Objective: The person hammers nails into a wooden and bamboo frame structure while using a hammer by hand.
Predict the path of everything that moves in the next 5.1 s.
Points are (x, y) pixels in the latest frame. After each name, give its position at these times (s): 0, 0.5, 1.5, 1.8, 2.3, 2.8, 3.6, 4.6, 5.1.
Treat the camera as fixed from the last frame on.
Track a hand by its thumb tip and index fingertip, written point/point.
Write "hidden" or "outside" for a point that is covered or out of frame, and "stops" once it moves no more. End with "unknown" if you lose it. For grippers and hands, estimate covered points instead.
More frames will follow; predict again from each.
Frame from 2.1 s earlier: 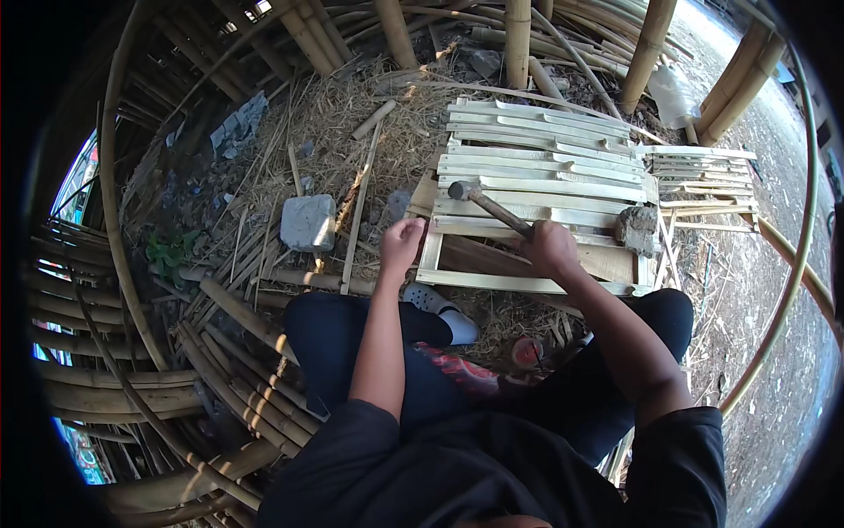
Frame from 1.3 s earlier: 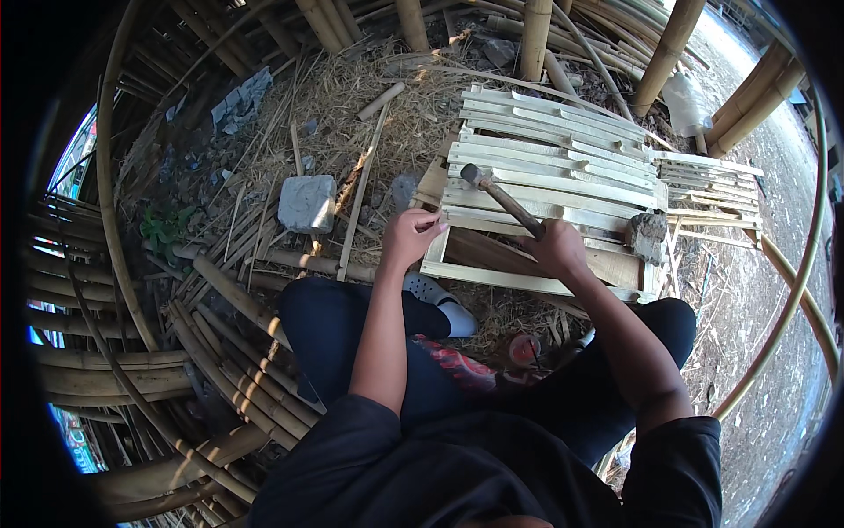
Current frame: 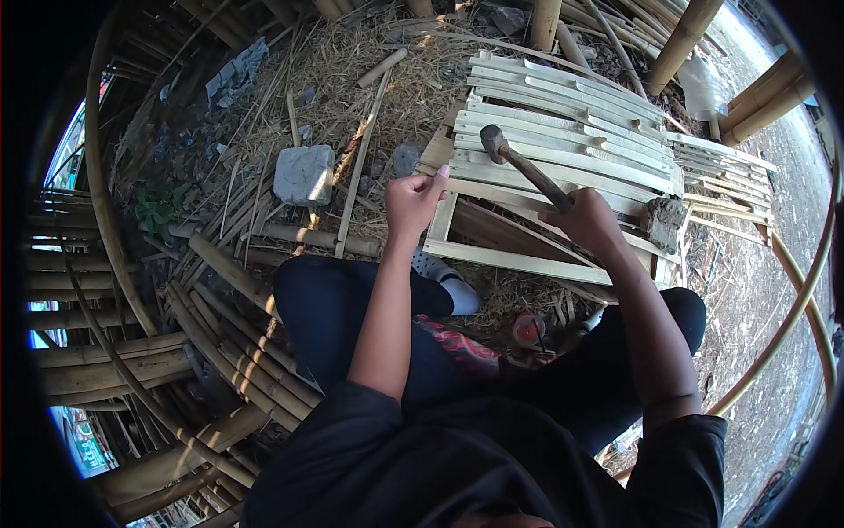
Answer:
wooden-handled hammer: (526, 169) (527, 170) (556, 137) (556, 148) (560, 162) (560, 162) (556, 152) (555, 148) (563, 129)
rough gray-brown stone: (663, 222) (663, 222) (663, 222) (663, 222) (665, 216) (661, 183) (649, 181) stops
thin pale bamboo slat: (534, 203) (535, 202) (552, 222) (548, 230) (543, 229) (537, 222) (548, 212) (555, 213) (555, 213)
left hand: (447, 171)/(442, 194) (448, 176)/(445, 187) (441, 183)/(440, 179) (443, 192)/(439, 178) (433, 194)/(430, 181) (417, 189)/(412, 179) (428, 190)/(419, 180) (515, 273)/(506, 214) (511, 269)/(525, 220)
right hand: (544, 217)/(567, 216) (544, 219)/(569, 216) (563, 169)/(583, 183) (563, 171)/(584, 180) (631, 192)/(680, 185) (640, 181)/(678, 171) (572, 193)/(591, 183) (586, 188)/(589, 183) (564, 171)/(577, 198)

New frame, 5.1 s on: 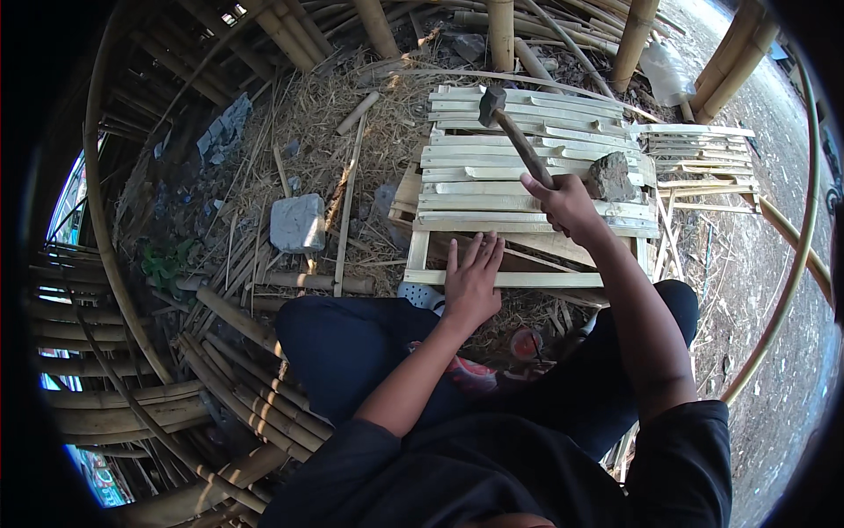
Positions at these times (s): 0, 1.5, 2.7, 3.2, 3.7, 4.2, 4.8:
wooden-handled hammer: (522, 147) (511, 185) (490, 219) (475, 218) (463, 231) (458, 228) (462, 222)
left hand: (494, 288)/(499, 239) (476, 262)/(492, 222) (437, 245)/(428, 244) (496, 283)/(490, 242) (498, 264)/(491, 230) stops
right hand: (526, 186)/(545, 209) (524, 211)/(537, 246) (506, 260)/(524, 278) (496, 254)/(516, 267) (483, 259)/(508, 271) (481, 255)/(508, 267) (485, 251)/(513, 264)

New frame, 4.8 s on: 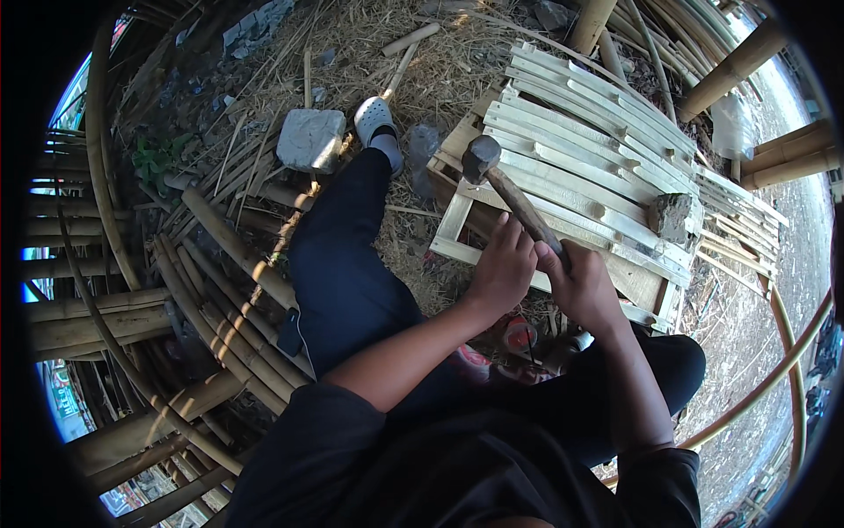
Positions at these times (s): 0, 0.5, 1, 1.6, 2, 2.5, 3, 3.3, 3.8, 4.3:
wooden-handled hammer: (516, 202) (540, 214) (554, 184) (565, 177) (565, 178) (562, 176) (563, 177) (579, 187) (623, 209) (569, 209)
thin pale bamboo slat: (572, 234) (572, 234) (572, 234) (572, 234) (561, 221) (559, 221) (562, 221) (567, 226) (581, 232) (586, 239)
left hand: (527, 257)/(542, 219) (532, 259)/(540, 217) (509, 275)/(535, 226) (490, 205)/(498, 176) (477, 189)/(463, 179) (463, 172)/(459, 183) (468, 166)/(475, 189) (465, 165)/(469, 189) (463, 164)/(474, 188) (462, 177)/(464, 198)
right hand: (538, 248)/(557, 268) (548, 249)/(542, 293) (541, 232)/(561, 255) (550, 228)/(576, 233) (548, 228)/(574, 234) (547, 227)/(573, 232) (551, 228)/(574, 232) (577, 228)/(589, 246) (609, 248)/(616, 271) (560, 254)/(573, 277)

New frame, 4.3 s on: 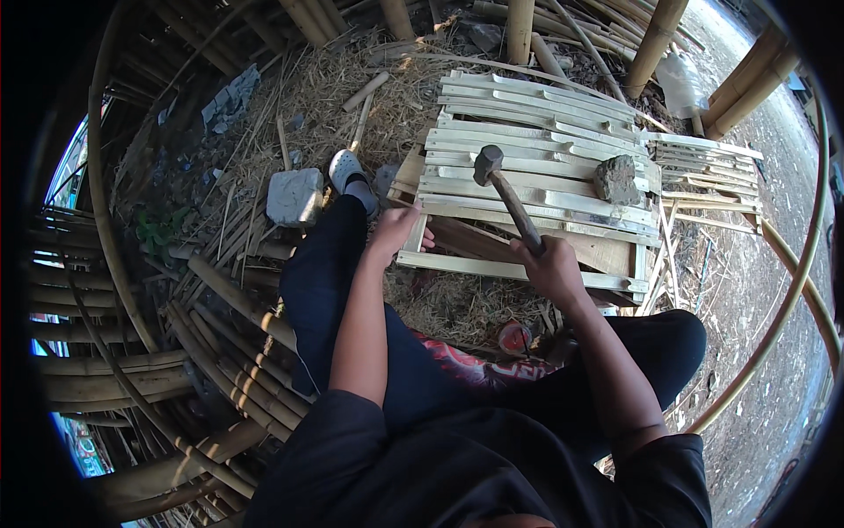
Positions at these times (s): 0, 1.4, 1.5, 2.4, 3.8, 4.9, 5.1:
wooden-handled hammer: (512, 202) (462, 211) (462, 216) (492, 176) (477, 203) (482, 211) (482, 214)
rough gray-brown stone: (617, 180) (617, 180) (617, 180) (617, 180) (590, 223) (586, 222) (580, 226)
left hand: (417, 201)/(426, 220) (416, 204)/(425, 211) (416, 205)/(425, 212) (462, 220)/(466, 211) (499, 234)/(496, 220) (502, 235)/(503, 225) (503, 238)/(502, 227)
right hand: (512, 243)/(535, 263) (474, 242)/(494, 268) (474, 255)/(499, 270) (496, 237)/(516, 235) (558, 227)/(624, 214) (556, 235)/(617, 209) (556, 221)/(592, 207)

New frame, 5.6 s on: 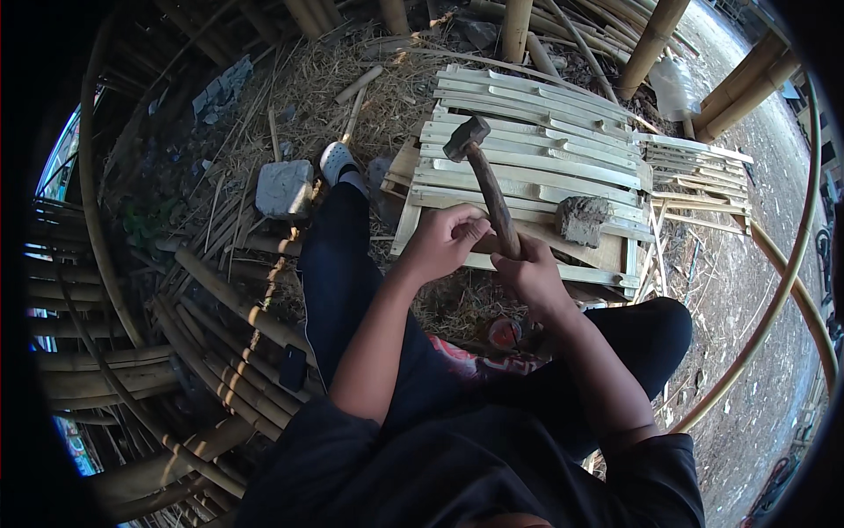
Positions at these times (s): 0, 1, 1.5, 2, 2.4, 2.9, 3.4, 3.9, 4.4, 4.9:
wooden-handled hammer: (491, 190) (517, 189) (515, 192) (516, 192) (515, 194) (523, 189) (520, 192) stops
left hand: (483, 220)/(483, 219) (466, 211)/(474, 204) (463, 210)/(468, 202) (458, 211)/(463, 202) (449, 210)/(453, 200) (511, 260)/(515, 239) (474, 212)/(484, 200) (471, 216)/(485, 208) (478, 216)/(490, 209) (486, 221)/(494, 209)
right hand: (485, 256)/(486, 255) (513, 227)/(523, 256) (512, 233)/(524, 261) (516, 232)/(528, 261) (514, 235)/(528, 264) (525, 224)/(531, 259) (523, 227)/(533, 263) (523, 228)/(535, 264) (523, 230)/(526, 259) (525, 224)/(534, 263)

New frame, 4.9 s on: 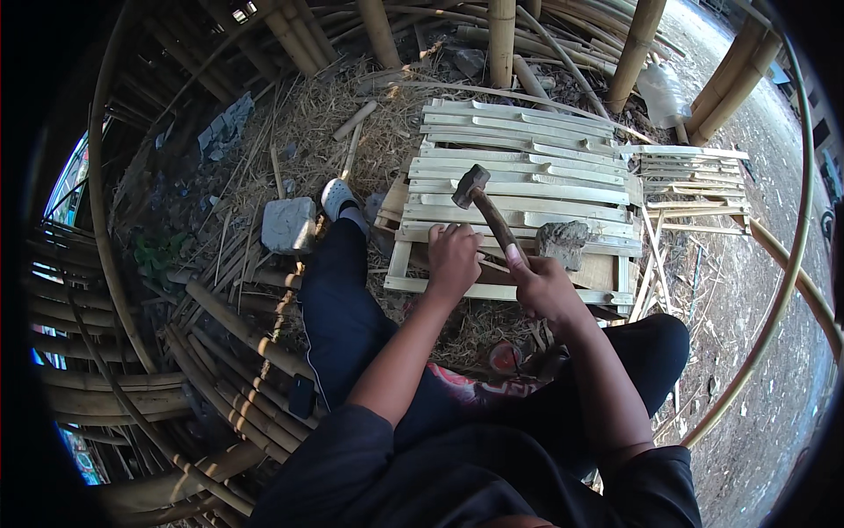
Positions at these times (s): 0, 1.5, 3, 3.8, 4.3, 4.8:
wooden-handled hammer: (497, 224) (443, 239) (453, 236) (452, 237) (442, 237) (439, 234)
rough gray-brown stone: (562, 243) (562, 243) (562, 243) (562, 243) (564, 237) (601, 242)
left hand: (475, 250)/(482, 239) (462, 287)/(466, 246) (459, 301)/(464, 255) (486, 262)/(488, 256) (462, 256)/(459, 256) (459, 252)/(459, 252)
right hand: (505, 252)/(519, 290) (459, 265)/(490, 279) (470, 262)/(498, 275) (505, 241)/(511, 261) (544, 238)/(579, 232) (590, 234)/(624, 234)

